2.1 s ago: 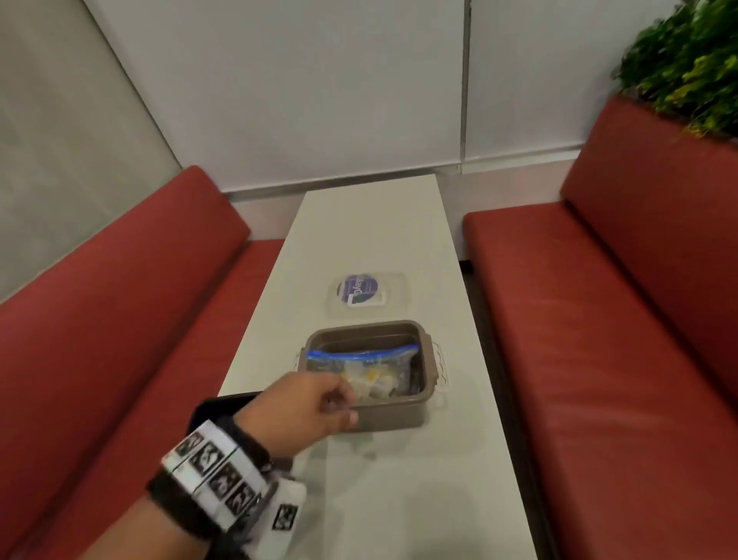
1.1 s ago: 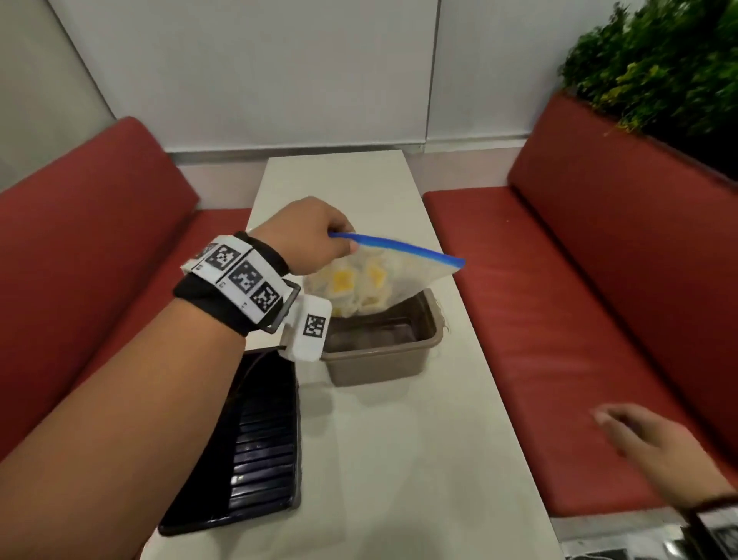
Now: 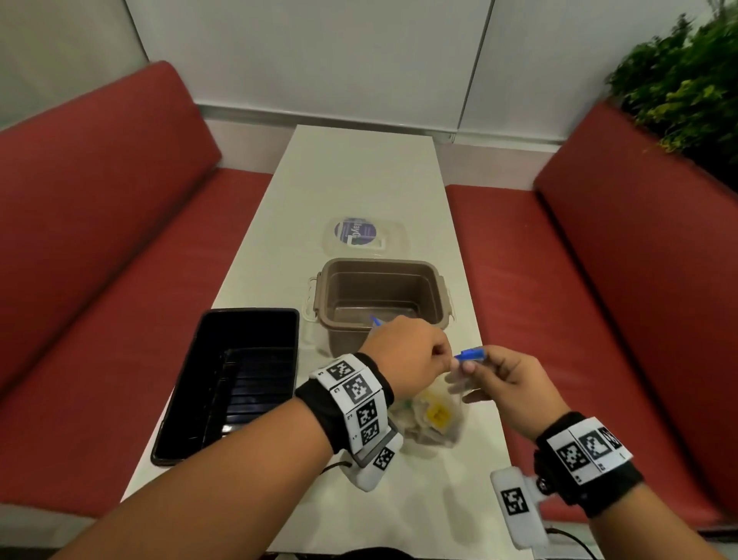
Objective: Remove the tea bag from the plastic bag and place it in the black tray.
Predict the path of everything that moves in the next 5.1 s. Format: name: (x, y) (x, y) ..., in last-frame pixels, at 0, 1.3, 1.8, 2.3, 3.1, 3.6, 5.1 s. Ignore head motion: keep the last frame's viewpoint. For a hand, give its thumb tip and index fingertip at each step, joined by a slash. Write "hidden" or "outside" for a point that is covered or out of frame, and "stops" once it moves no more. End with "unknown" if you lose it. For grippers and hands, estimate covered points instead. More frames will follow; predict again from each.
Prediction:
clear zip bag with blue seal: (431, 406) (444, 416) (434, 406) (425, 425) (406, 433) (404, 424) (386, 434)
left hand: (459, 355)/(450, 359) (444, 375)/(438, 387) (396, 394)/(404, 390) (381, 386)/(386, 403) (376, 385)/(379, 397) (377, 386)/(374, 397) (305, 297)/(304, 297)
right hand: (466, 364)/(457, 365) (458, 373)/(486, 365) (460, 382)/(454, 384) (448, 431)/(444, 422) (417, 412)/(418, 416) (419, 391)/(421, 410) (385, 330)/(385, 331)

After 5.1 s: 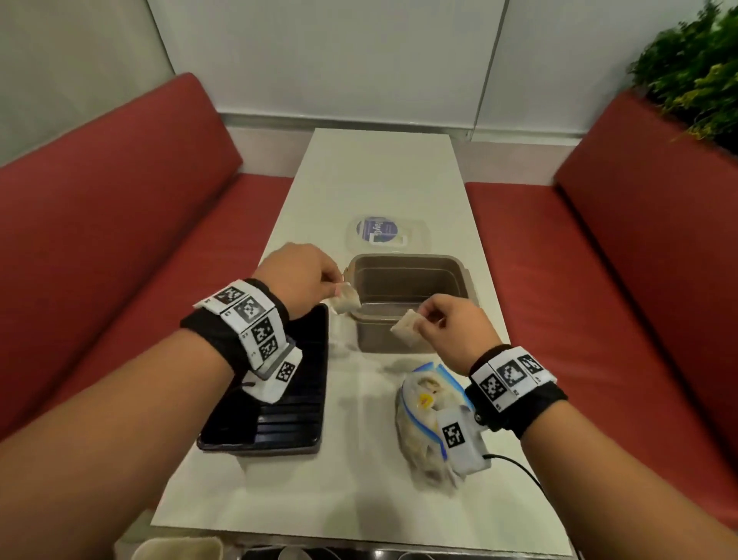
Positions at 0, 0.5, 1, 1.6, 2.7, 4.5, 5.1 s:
tea bag with yellow tag: (344, 300) hidden hidden (310, 366) (310, 366) hidden hidden
white tea bag: (407, 328) (356, 331) (345, 346) (313, 332) hidden (314, 343) (316, 342)
left hand: (340, 288)/(338, 289) (311, 334)/(302, 330) (306, 327)/(305, 331) (321, 317)/(317, 312) (293, 335)/(296, 340) (311, 358)/(302, 359) (312, 350)/(302, 354)
right hand: (418, 320)/(417, 321) (363, 323)/(363, 327) (351, 337)/(351, 340) (316, 314)/(322, 319) (319, 354)/(327, 353) (320, 355)/(328, 359) (320, 356)/(329, 359)

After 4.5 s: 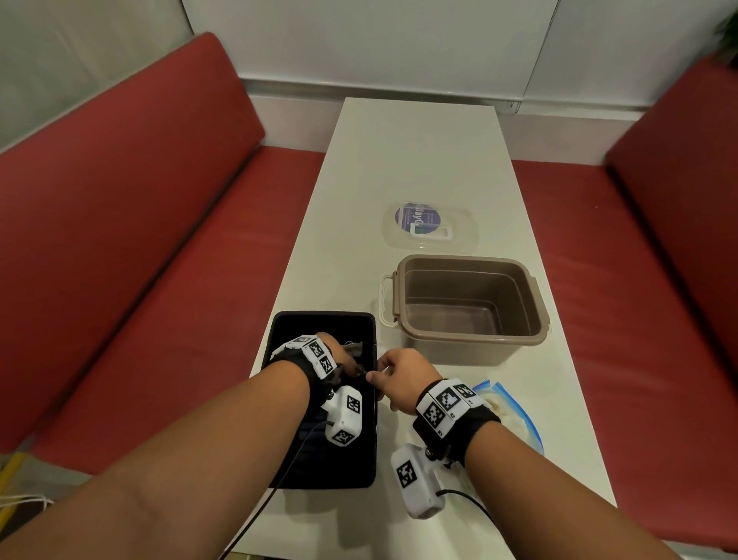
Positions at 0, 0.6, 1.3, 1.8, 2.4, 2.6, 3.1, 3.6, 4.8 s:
white tea bag: (353, 349) (354, 346) (360, 353) (365, 359) (365, 359) hidden hidden hidden hidden
white tea bag: hidden hidden hidden hidden (476, 404) (480, 366) (360, 352) (357, 363) hidden
tea bag with green tag: hidden hidden hidden hidden hidden hidden (468, 373) (448, 392) (356, 365)
left hand: (352, 367)/(341, 366) (352, 358)/(339, 360) (425, 328)/(406, 344) (477, 433)/(463, 424) (474, 385)/(469, 389) (479, 349)/(474, 356) (357, 333)/(351, 332) (350, 356)/(343, 354) (351, 339)/(354, 346)
right hand: (367, 373)/(377, 378) (367, 373)/(377, 379) (458, 375)/(453, 386) (502, 433)/(501, 422) (506, 405)/(505, 407) (506, 397)/(507, 396) (469, 365)/(473, 379) (462, 369)/(456, 398) (500, 389)/(491, 384)

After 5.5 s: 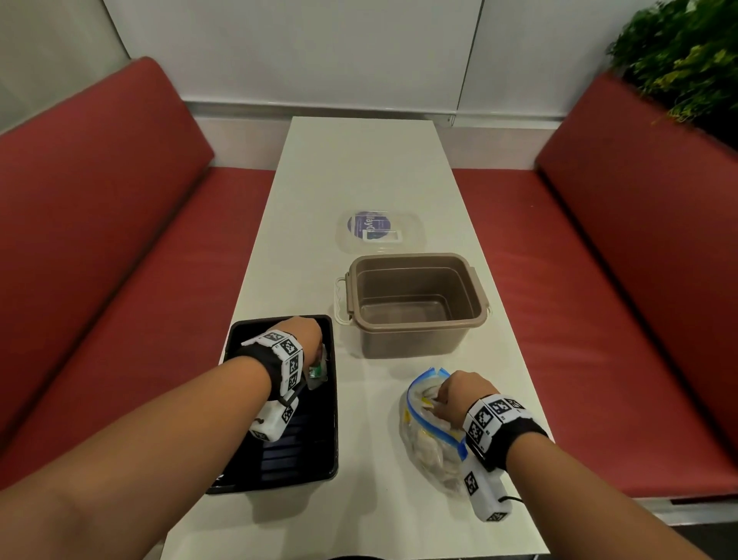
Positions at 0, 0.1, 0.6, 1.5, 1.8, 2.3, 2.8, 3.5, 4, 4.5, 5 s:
tea bag with yellow tag: hidden hidden (424, 351) (310, 372) (317, 373) (318, 380) stops
tea bag with yellow tag: hidden hidden hidden hidden hidden (426, 353) (369, 345) (317, 380) (316, 388) (316, 426) (316, 426)
white tea bag: hidden hidden hidden hidden hidden hidden hidden hidden hidden (426, 362) (340, 349)
left hand: (311, 352)/(303, 356) (314, 350)/(306, 356) (334, 326)/(321, 327) (305, 366)/(308, 364) (311, 370)/(307, 365) (316, 345)/(310, 340) (372, 338)/(368, 331) (307, 375)/(305, 370) (309, 380)/(304, 370) (362, 327)/(357, 323) (341, 344)/(344, 336)
right hand: (434, 406)/(447, 411) (435, 401)/(446, 406) (434, 341)/(431, 353) (443, 400)/(459, 396) (440, 394)/(455, 393) (427, 351)/(422, 353) (396, 341)/(398, 321) (464, 408)/(455, 404) (458, 390)/(458, 391) (431, 357)/(438, 355) (388, 353)/(389, 346)

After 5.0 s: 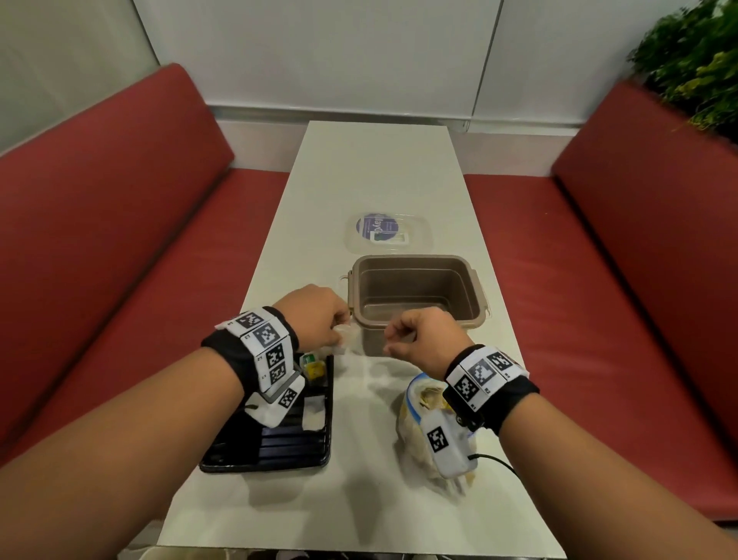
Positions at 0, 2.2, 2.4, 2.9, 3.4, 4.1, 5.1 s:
tea bag with yellow tag: (314, 413) (314, 413) (314, 413) (303, 396) (323, 336) (312, 391) (318, 388)
white tea bag: (337, 342) hidden hidden (309, 380) (309, 380) hidden hidden
left hand: (339, 337)/(342, 330) (312, 402)/(307, 389) (322, 407)/(314, 388) (301, 399)/(293, 390) (331, 323)/(320, 332) (311, 379)/(310, 373) (409, 342)/(403, 345)
right hand: (384, 348)/(385, 342) (327, 385)/(335, 400) (329, 386)/(337, 401) (332, 376)/(343, 365) (321, 334)/(325, 342) (331, 378)/(340, 379) (462, 383)/(451, 380)

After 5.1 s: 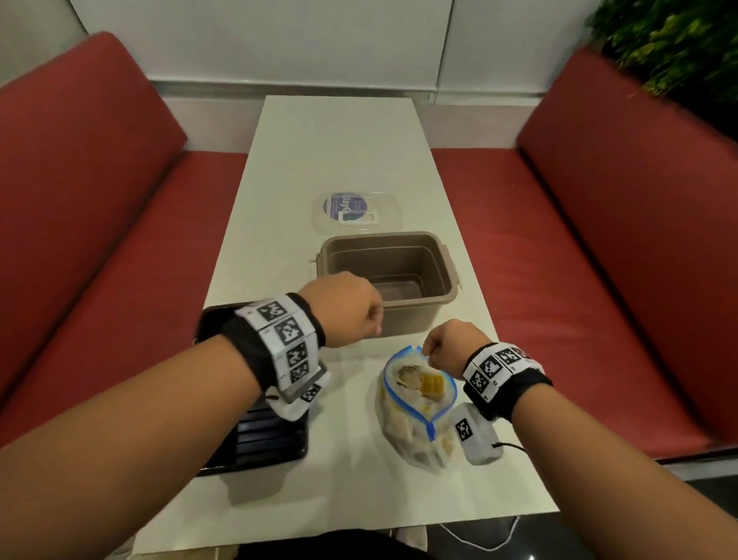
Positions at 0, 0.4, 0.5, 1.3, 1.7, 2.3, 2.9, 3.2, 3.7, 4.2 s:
tea bag with yellow tag: hidden hidden hidden (414, 383) (410, 382) (404, 381) (290, 332) (290, 403) (289, 389) (278, 394)
tea bag with yellow tag: hidden (427, 384) (428, 383) (437, 373) (435, 373) (435, 371) (381, 335) (347, 346) (332, 362) (303, 364)
left hand: (379, 323)/(373, 327) (418, 378)/(398, 369) (423, 379)/(397, 369) (420, 369)/(416, 366) (403, 359)/(395, 356) (416, 366)/(417, 365) (291, 324)/(296, 320) (294, 393)/(290, 381) (287, 377)/(284, 361) (292, 359)/(295, 353)
right hand: (435, 359)/(424, 357) (433, 392)/(438, 380) (431, 389)/(439, 385) (438, 369)/(444, 366) (439, 367)/(444, 367) (443, 372)/(443, 372) (384, 328)/(389, 330) (350, 336)/(355, 338) (337, 353)/(338, 354) (324, 350)/(331, 347)

